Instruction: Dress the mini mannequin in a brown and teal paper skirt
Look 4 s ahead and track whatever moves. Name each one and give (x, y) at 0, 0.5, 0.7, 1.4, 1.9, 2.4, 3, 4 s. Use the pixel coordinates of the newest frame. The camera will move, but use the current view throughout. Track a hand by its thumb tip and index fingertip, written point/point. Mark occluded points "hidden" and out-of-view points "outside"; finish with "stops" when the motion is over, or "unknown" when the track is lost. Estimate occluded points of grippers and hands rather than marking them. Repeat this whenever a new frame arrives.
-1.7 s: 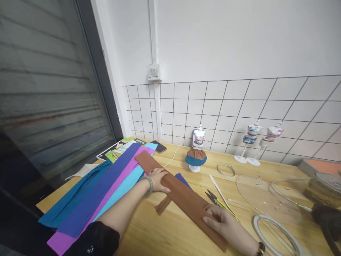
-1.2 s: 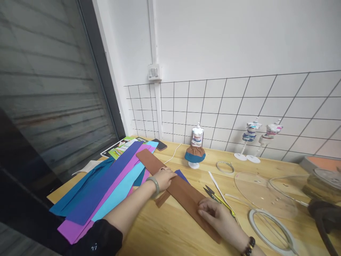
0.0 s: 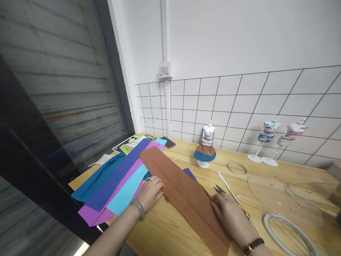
yellow-green snips with black blades: (230, 200) (230, 200) (230, 200) (226, 196) (230, 196) (231, 194) (230, 195) (229, 193)
left hand: (161, 190)/(164, 190) (158, 180)/(162, 182) (161, 176)/(166, 176) (164, 168)/(161, 163) (168, 178)/(166, 175) (167, 178)/(166, 174) (165, 177)/(164, 171) (175, 190)/(180, 176)
right hand: (214, 201)/(213, 204) (209, 197)/(206, 198) (214, 194)/(211, 193) (225, 202)/(222, 205) (238, 206)/(229, 200) (238, 203)/(231, 198) (239, 203)/(232, 198) (227, 196)/(228, 191)

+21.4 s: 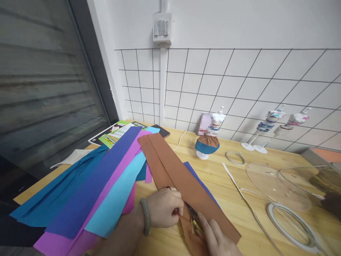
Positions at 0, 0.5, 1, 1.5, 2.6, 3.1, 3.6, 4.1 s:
yellow-green snips with black blades: hidden (195, 219) (194, 216) (190, 212) (188, 206) (187, 205) (187, 202) (186, 200)
left hand: (175, 213)/(180, 217) (176, 213)/(180, 217) (177, 216)/(182, 218) (176, 216)/(182, 219) (178, 217)/(183, 220) (179, 219)/(183, 222) (161, 198)/(169, 192) (163, 197)/(168, 201)

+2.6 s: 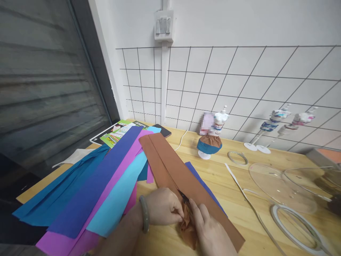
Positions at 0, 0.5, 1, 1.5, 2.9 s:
yellow-green snips with black blades: (190, 207) (189, 205) (189, 203) (188, 200) (184, 197)
left hand: (180, 217)/(185, 221) (181, 219)/(185, 223) (162, 198)/(171, 192) (164, 197)/(170, 201) (167, 199)/(172, 204)
right hand: (204, 223)/(188, 202) (202, 222)/(188, 202) (207, 221)/(189, 202) (203, 217)/(187, 197) (199, 213)/(183, 194)

